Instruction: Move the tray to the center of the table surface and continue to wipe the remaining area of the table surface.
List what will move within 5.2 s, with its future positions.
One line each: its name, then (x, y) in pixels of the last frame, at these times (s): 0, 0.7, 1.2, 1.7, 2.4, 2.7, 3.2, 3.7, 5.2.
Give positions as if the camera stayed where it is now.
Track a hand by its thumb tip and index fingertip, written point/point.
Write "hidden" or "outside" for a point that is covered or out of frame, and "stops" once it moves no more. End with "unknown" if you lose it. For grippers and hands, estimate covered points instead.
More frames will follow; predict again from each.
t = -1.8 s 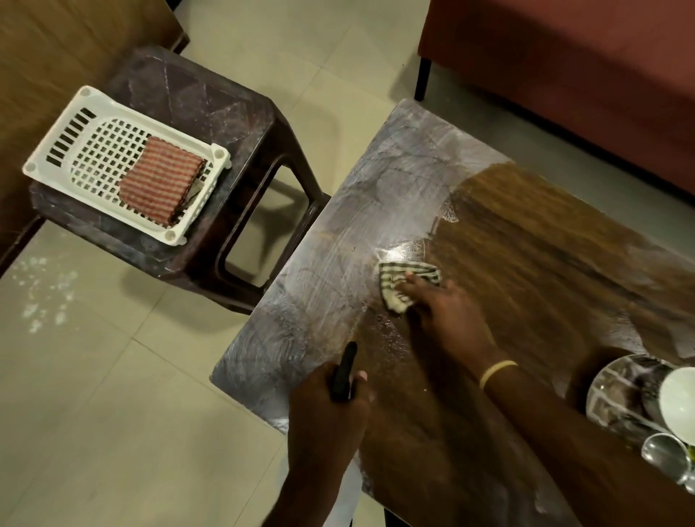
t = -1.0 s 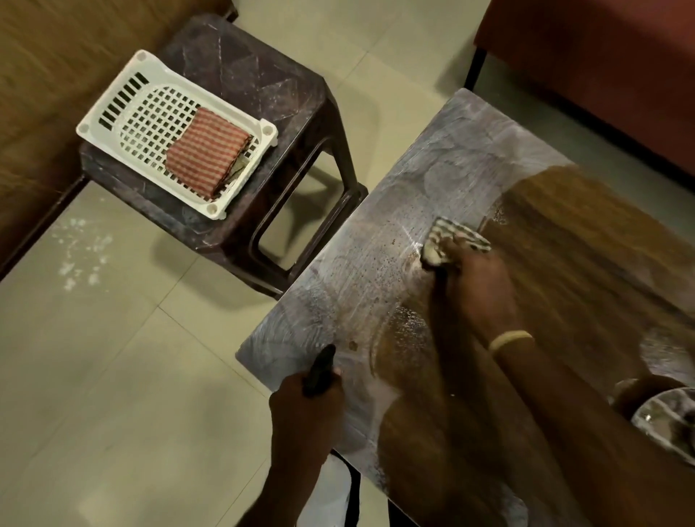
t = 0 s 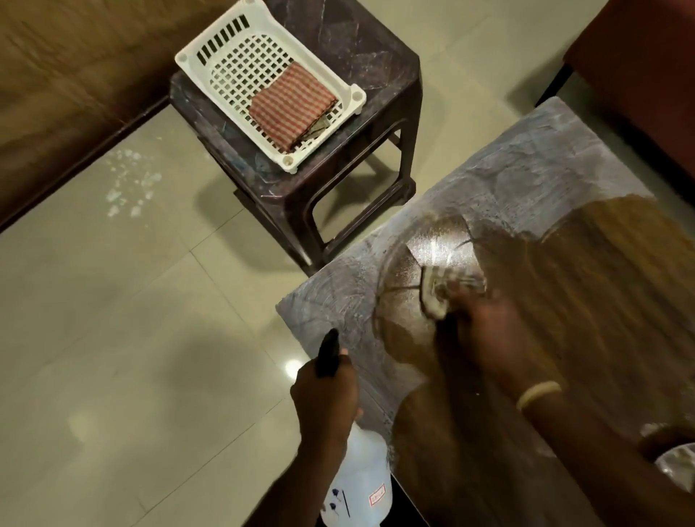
green and white checkered cloth: (448, 291) (359, 272) (302, 309) (301, 321) (340, 310) (382, 353) (393, 374) (395, 394) (465, 262)
white spray bottle with black nozzle: (347, 437) (358, 464) (359, 461) (356, 460) (406, 525) outside outside outside (419, 379)
left hand: (342, 351)/(345, 342) (353, 372)/(363, 384) (340, 371)/(352, 363) (334, 374)/(343, 373) (393, 438)/(392, 445) (398, 453)/(391, 451) (411, 473)/(413, 486) (446, 472)/(438, 478) (441, 316)/(432, 326)
right hand: (459, 306)/(444, 277) (363, 302)/(348, 278) (331, 340)/(308, 326) (328, 340)/(297, 327) (367, 342)/(344, 326) (399, 370)/(377, 352) (407, 392)/(384, 374) (408, 419)/(390, 400) (471, 287)/(458, 262)

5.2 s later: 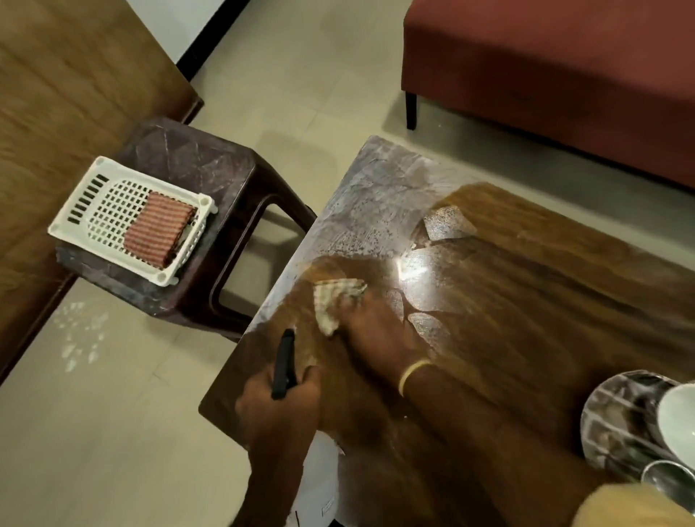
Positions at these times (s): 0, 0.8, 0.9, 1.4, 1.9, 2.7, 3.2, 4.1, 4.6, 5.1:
green and white checkered cloth: (337, 302) (265, 278) (248, 322) (285, 273) (346, 194) (445, 218) (471, 200) (446, 173) (395, 138) (359, 142)
white spray bottle with black nozzle: (302, 435) (236, 393) (232, 392) (242, 365) (295, 313) (368, 259) (377, 264) (362, 253) (337, 253) (319, 246)
left hand: (310, 366)/(303, 379) (258, 332)/(251, 344) (251, 336)/(248, 342) (264, 313)/(255, 320) (317, 260)/(303, 267) (414, 213)/(396, 214) (411, 216)/(400, 214) (401, 196)/(388, 207) (359, 200)/(351, 204) (347, 194)/(342, 202)
right hand: (348, 323)/(333, 304) (261, 311)/(253, 300) (264, 345)/(247, 335) (303, 270)/(289, 258) (347, 213)/(351, 205) (444, 239)/(437, 212) (468, 213)/(463, 192) (447, 187)/(444, 166) (391, 151)/(385, 134) (357, 157)/(351, 146)

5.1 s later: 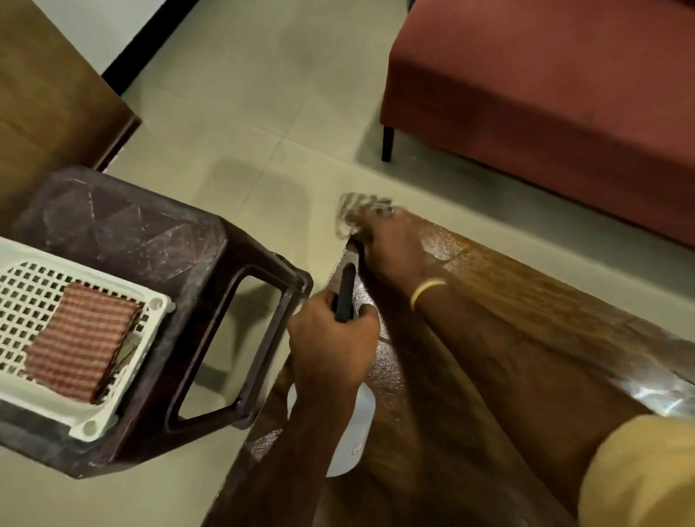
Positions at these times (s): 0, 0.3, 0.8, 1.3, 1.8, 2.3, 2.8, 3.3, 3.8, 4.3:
green and white checkered cloth: (362, 214) (361, 215) (415, 223) (446, 240) (537, 292) (549, 451) outside outside outside (1, 333)
white spray bottle with black nozzle: (336, 386) (336, 395) (334, 431) (391, 433) (430, 452) (465, 526) outside hidden outside outside
left hand: (367, 304)/(362, 319) (371, 310)/(364, 325) (369, 351)/(362, 366) (435, 353)/(430, 371) (466, 374)/(464, 387) (497, 496)/(490, 459) unknown
right hand: (361, 233)/(352, 217) (367, 227)/(354, 210) (415, 242)/(407, 220) (445, 266)/(437, 241) (527, 317)/(527, 291) (542, 492)/(530, 450) outside outside outside outside

